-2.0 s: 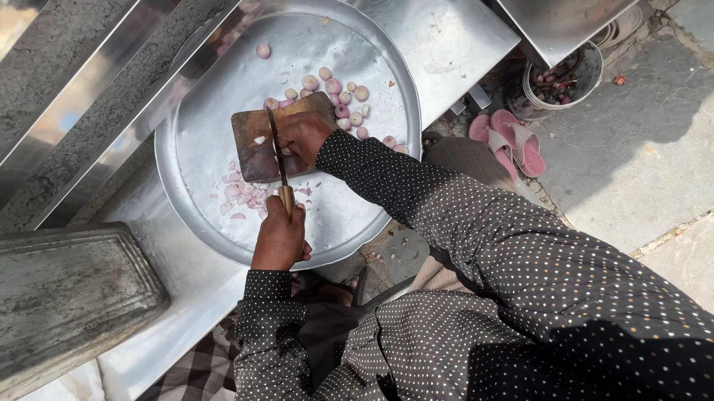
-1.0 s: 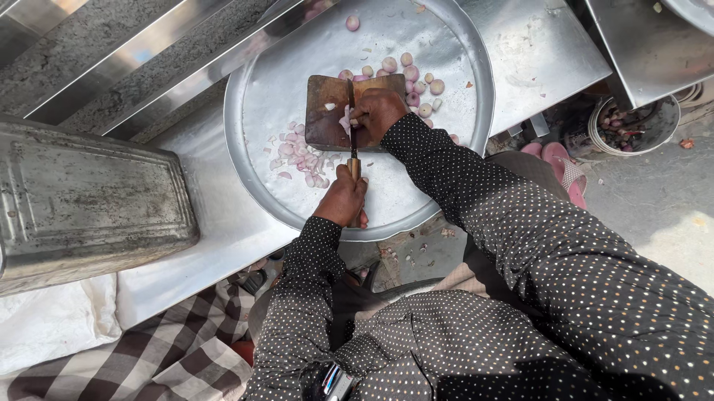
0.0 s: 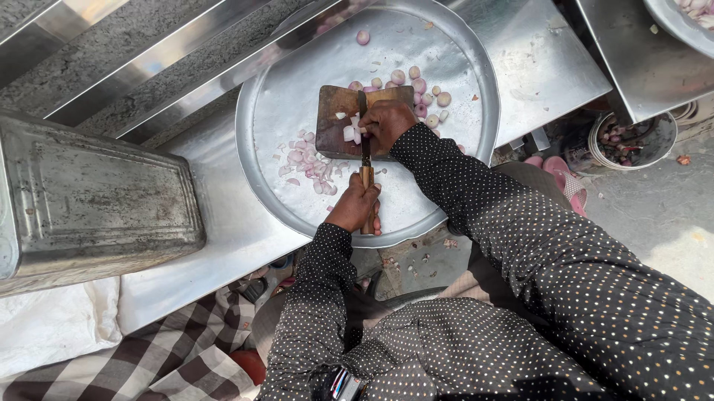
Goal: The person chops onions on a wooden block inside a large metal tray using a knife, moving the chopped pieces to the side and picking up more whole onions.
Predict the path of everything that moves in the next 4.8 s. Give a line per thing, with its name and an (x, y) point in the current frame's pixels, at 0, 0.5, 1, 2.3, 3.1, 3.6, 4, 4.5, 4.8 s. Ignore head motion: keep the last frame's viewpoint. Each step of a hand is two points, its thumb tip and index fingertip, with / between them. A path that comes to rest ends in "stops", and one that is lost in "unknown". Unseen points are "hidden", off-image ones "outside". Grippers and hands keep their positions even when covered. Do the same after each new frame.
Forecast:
knife with wooden handle: (366, 154) (354, 142) (357, 145) (362, 149) (329, 159) (325, 156) (330, 181) (341, 165) (319, 169)
peeled onion: (444, 99) (444, 99) (444, 99) (444, 99) (444, 99) (444, 99) (444, 99) (440, 100) (392, 109)
left hand: (375, 182)/(367, 184) (366, 177)/(355, 181) (368, 177)/(355, 179) (377, 180)/(368, 182) (352, 184)/(341, 189) (340, 184)/(330, 190) (348, 209)/(337, 216) (352, 196)/(341, 198) (338, 197)/(327, 203)
right hand: (363, 126)/(361, 123) (359, 122)/(357, 119) (369, 134)/(363, 126) (371, 124)/(366, 124) (367, 110)/(364, 107) (449, 70)/(443, 60) (456, 102)/(447, 90) (441, 107)/(439, 92) (399, 119)/(397, 105)

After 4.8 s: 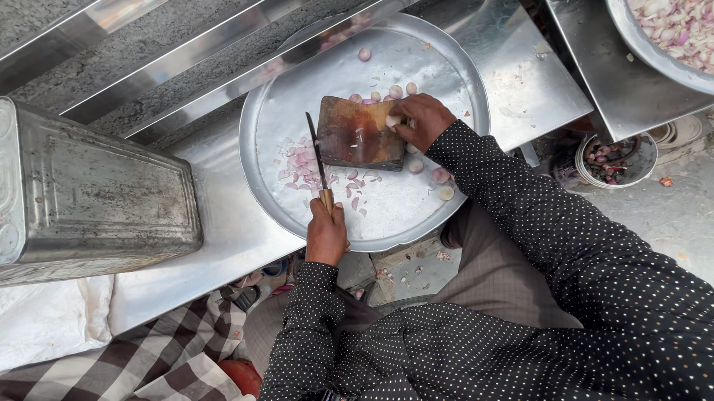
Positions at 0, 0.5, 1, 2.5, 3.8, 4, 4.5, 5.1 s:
knife with wooden handle: (322, 176) (349, 168) (352, 162) (333, 166) (350, 154) (353, 155) (347, 152) (354, 155)
peeled onion: (394, 120) (366, 141) (362, 150) hidden (349, 131) stops
left hand: (340, 204)/(329, 209) (361, 196)/(351, 200) (360, 194)/(349, 199) (345, 196)/(340, 200) (360, 185)/(347, 187) (363, 186)/(352, 188) (357, 181)/(344, 182) (359, 189)/(347, 189)
right hand: (399, 130)/(398, 118) (367, 142)/(369, 138) (355, 153)/(353, 148) (336, 157)/(335, 142) (362, 137)/(357, 132) (360, 138)/(356, 131) (362, 136)/(357, 131) (366, 129)/(360, 128)

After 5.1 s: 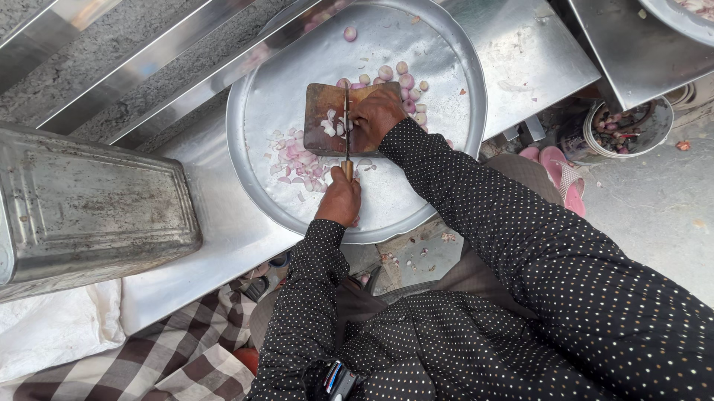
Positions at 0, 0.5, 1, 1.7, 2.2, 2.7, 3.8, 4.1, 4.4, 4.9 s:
knife with wooden handle: (348, 148) (345, 157) (297, 172) (329, 179) (343, 153) (346, 153) (349, 154) (348, 154) (354, 156) (356, 156)
peeled onion: hidden (434, 157) (432, 153) (381, 141) (353, 131) (354, 132) (350, 133) (346, 130) stops
left hand: (355, 183)/(344, 184) (357, 186)/(345, 187) (319, 198)/(309, 204) (344, 210)/(334, 213) (354, 184)/(346, 184) (356, 189)/(344, 191) (362, 188)/(349, 186) (362, 188)/(348, 186) (365, 190)/(354, 188) (367, 188)/(357, 189)
right hand: (359, 121)/(353, 119) (428, 88)/(426, 84) (434, 155)/(426, 139) (384, 149)/(376, 133) (355, 131)/(352, 125) stops

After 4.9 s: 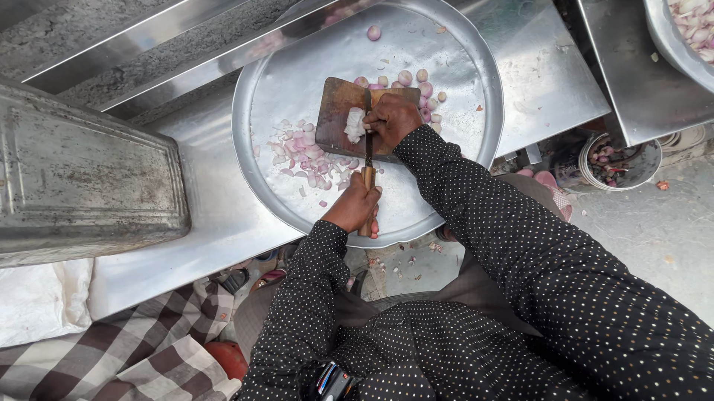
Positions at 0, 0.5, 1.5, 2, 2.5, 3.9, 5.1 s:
knife with wooden handle: (369, 155) (369, 158) (360, 148) (362, 150) (364, 149) (367, 149) (335, 170)
left hand: (377, 189)/(365, 189) (379, 190)/(372, 189) (367, 184)/(353, 182) (373, 183)/(360, 181) (376, 181)/(365, 182) (378, 183)/(363, 181) (356, 203)/(344, 207)
right hand: (370, 126)/(370, 122) (369, 126)/(368, 122) (372, 125)/(368, 125) (374, 129)/(368, 127) (373, 127)/(369, 125) (379, 122)/(373, 120) (424, 79)/(418, 66)

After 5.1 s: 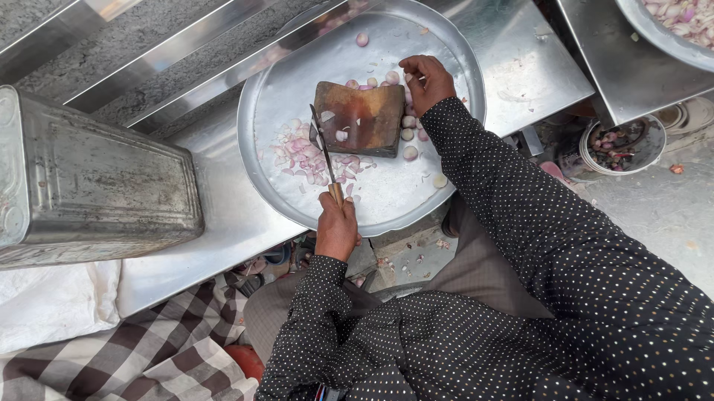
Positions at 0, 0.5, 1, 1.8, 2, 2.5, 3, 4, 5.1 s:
knife with wooden handle: (329, 169) (325, 169) (333, 163) (350, 147) (351, 140) (356, 143) (359, 142) (345, 146) (354, 147)
pale onion piece: hidden (429, 108) (426, 97) (348, 123) (348, 115) (352, 121) (352, 127) (355, 138) (355, 126)
left hand: (351, 199)/(340, 205) (343, 196)/(334, 202) (347, 190)/(337, 193) (364, 176)/(354, 180) (363, 173)/(353, 176) (364, 174)/(354, 177) (368, 171)/(359, 174) (359, 174)/(351, 178) (366, 175)/(359, 179)
right hand: (410, 79)/(404, 67) (432, 108)/(432, 101) (427, 99)/(431, 94) (357, 129)/(354, 125) (357, 123)/(353, 122) (355, 126)/(354, 124) (357, 122)/(357, 119) (367, 126)/(359, 127) (363, 131)/(361, 126)

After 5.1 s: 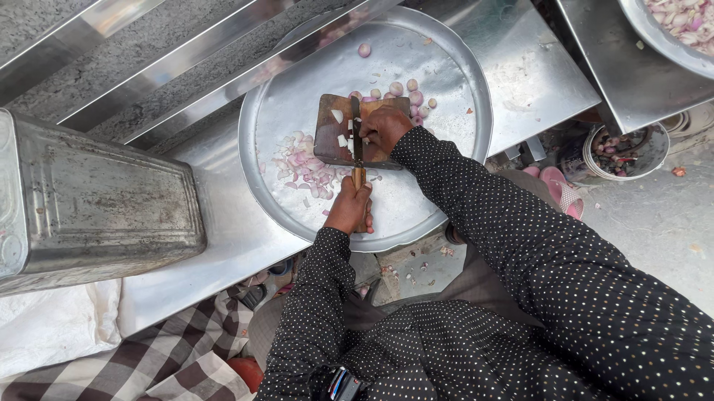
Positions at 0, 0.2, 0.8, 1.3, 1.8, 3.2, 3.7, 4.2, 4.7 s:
knife with wooden handle: (358, 156) (340, 157) (345, 176) (330, 190) (353, 169) (359, 154) (362, 157) (362, 161) (364, 163)
pale onion piece: (359, 134) (375, 122) hidden hidden hidden hidden hidden hidden hidden
small peeled onion: hidden hidden (449, 150) (421, 133) (372, 136) (363, 136) stops
left hand: (371, 184)/(364, 188) (354, 186)/(346, 191) (362, 205)/(351, 209) (351, 219)/(341, 224) (366, 198)/(355, 200) (370, 188)/(357, 188) (373, 188)/(358, 188) (376, 191)/(365, 194) (378, 193)/(368, 197)
right hand: (367, 138)/(365, 134) (377, 124)/(374, 108) (451, 152)/(449, 141) (423, 144)/(422, 129) (374, 140)/(371, 133) (369, 134)/(367, 131) stops

